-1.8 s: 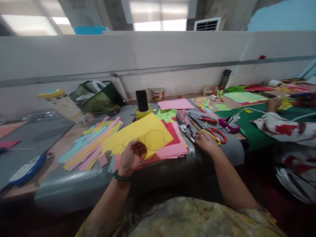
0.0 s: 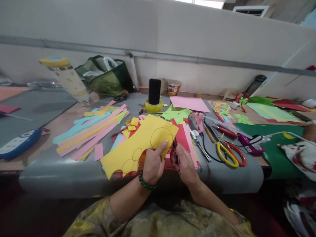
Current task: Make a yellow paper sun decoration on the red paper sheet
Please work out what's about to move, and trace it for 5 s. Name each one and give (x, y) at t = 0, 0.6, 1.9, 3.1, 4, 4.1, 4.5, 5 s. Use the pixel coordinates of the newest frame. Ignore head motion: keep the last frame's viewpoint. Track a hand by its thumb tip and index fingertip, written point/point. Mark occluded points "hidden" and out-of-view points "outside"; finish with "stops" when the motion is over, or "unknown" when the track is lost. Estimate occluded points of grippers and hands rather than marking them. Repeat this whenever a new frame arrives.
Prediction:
yellow paper sheet with drawn circles: (141, 145) (140, 145) (143, 147) (146, 145) stops
small thread snips: (175, 146) (173, 146) (177, 144) (179, 148) (180, 152) (180, 152) stops
left hand: (173, 139)/(166, 134) (173, 143)/(168, 142) (176, 146)/(170, 139) (178, 151)/(174, 145) (178, 156)/(175, 150) (178, 157)/(175, 152) (176, 160)/(175, 156) (175, 163)/(175, 158)
right hand: (176, 144)/(175, 156) (173, 145)/(170, 147) (177, 145)/(176, 149) (180, 147)/(180, 154) (180, 149)/(182, 156) (180, 150)/(183, 156) (181, 152)/(182, 158) (180, 154)/(181, 160)

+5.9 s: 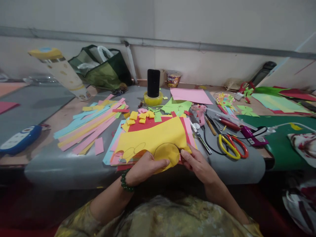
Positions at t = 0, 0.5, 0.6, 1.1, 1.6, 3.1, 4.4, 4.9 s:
yellow paper sheet with drawn circles: (152, 138) (155, 140) (155, 139) (158, 141) (159, 141) (164, 140) (163, 141) (171, 137)
small thread snips: (180, 151) (180, 153) (180, 153) (179, 156) (178, 157) (180, 159) (178, 158) (188, 150)
left hand: (174, 162)/(174, 158) (173, 166)/(176, 158) (172, 167)/(176, 158) (167, 168)/(168, 166) (163, 168)/(163, 167) (169, 173)/(159, 170) (166, 173)/(154, 172) (166, 164)/(162, 162)
right hand: (180, 149)/(181, 157) (181, 152)/(181, 158) (181, 152)/(181, 158) (179, 155)/(178, 161) (179, 155)/(181, 165) (182, 158)/(184, 166) (179, 158)/(181, 165) (177, 156)/(180, 159)

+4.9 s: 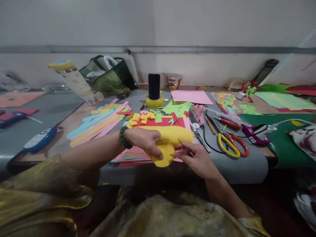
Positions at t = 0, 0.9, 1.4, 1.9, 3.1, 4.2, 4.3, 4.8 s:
yellow paper sheet with drawn circles: (168, 134) (165, 131) (164, 132) (164, 130) (165, 129) (163, 131) stops
small thread snips: (185, 147) (170, 141) (165, 142) (165, 142) (166, 141) (166, 143) stops
left hand: (162, 159)/(159, 157) (158, 132)/(157, 131) (155, 137)/(156, 134) (153, 136)/(155, 132) (157, 139)/(161, 135) (159, 143)/(160, 137) (158, 142)/(158, 136) (159, 144)/(160, 140)
right hand: (174, 152)/(177, 156) (171, 141)/(172, 151) (167, 141)/(170, 154) (167, 141)/(170, 154) (167, 140)/(170, 152) (166, 141)/(169, 153) (165, 142)/(168, 153) (166, 142)/(171, 154)

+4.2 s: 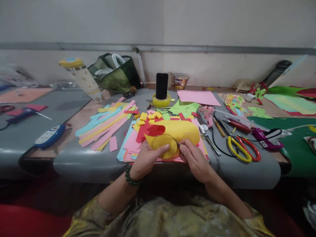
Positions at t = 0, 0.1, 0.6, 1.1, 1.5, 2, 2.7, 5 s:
yellow paper sheet with drawn circles: (175, 132) (175, 133) (176, 133) (176, 134) (176, 134) (170, 132) (167, 129) (165, 142)
small thread snips: (178, 145) (178, 145) (178, 146) (178, 146) (179, 147) (179, 145) (178, 142) (176, 132)
left hand: (173, 144)/(171, 138) (172, 143)/(170, 137) (174, 146)/(172, 141) (174, 148)/(172, 143) (175, 149)/(174, 144) (174, 147)/(173, 143) (176, 149)/(174, 142) (171, 131)/(170, 132)
right hand: (179, 143)/(180, 154) (178, 143)/(179, 154) (179, 144)/(183, 156) (180, 145)/(183, 157) (179, 145)/(183, 156) (179, 146)/(179, 152) (179, 143)/(178, 148) (177, 132)/(171, 134)

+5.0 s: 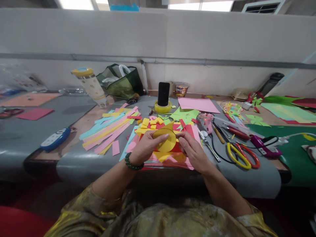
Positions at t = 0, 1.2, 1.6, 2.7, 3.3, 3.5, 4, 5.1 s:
yellow paper sheet with drawn circles: (167, 146) (161, 135) (161, 135) (162, 135) (163, 135) (163, 136) (163, 136) (156, 139)
small thread snips: (177, 138) (177, 142) (177, 144) (176, 146) (176, 148) (176, 148) (175, 149) (174, 133)
yellow paper circle: (164, 140) (166, 149) (166, 152) (166, 153) (166, 155) (166, 155) (166, 157) hidden
left hand: (172, 136)/(172, 137) (177, 147)/(174, 146) (176, 152)/(175, 152) (177, 148)/(174, 150) (177, 152)/(175, 153) (176, 152)/(175, 154) (175, 155)/(173, 157) unknown
right hand: (178, 137)/(173, 139) (179, 142)/(177, 147) (177, 145)/(177, 151) (177, 145)/(177, 150) (177, 146)/(176, 151) (177, 147)/(175, 152) (176, 148)/(176, 153) (182, 138)/(176, 134)

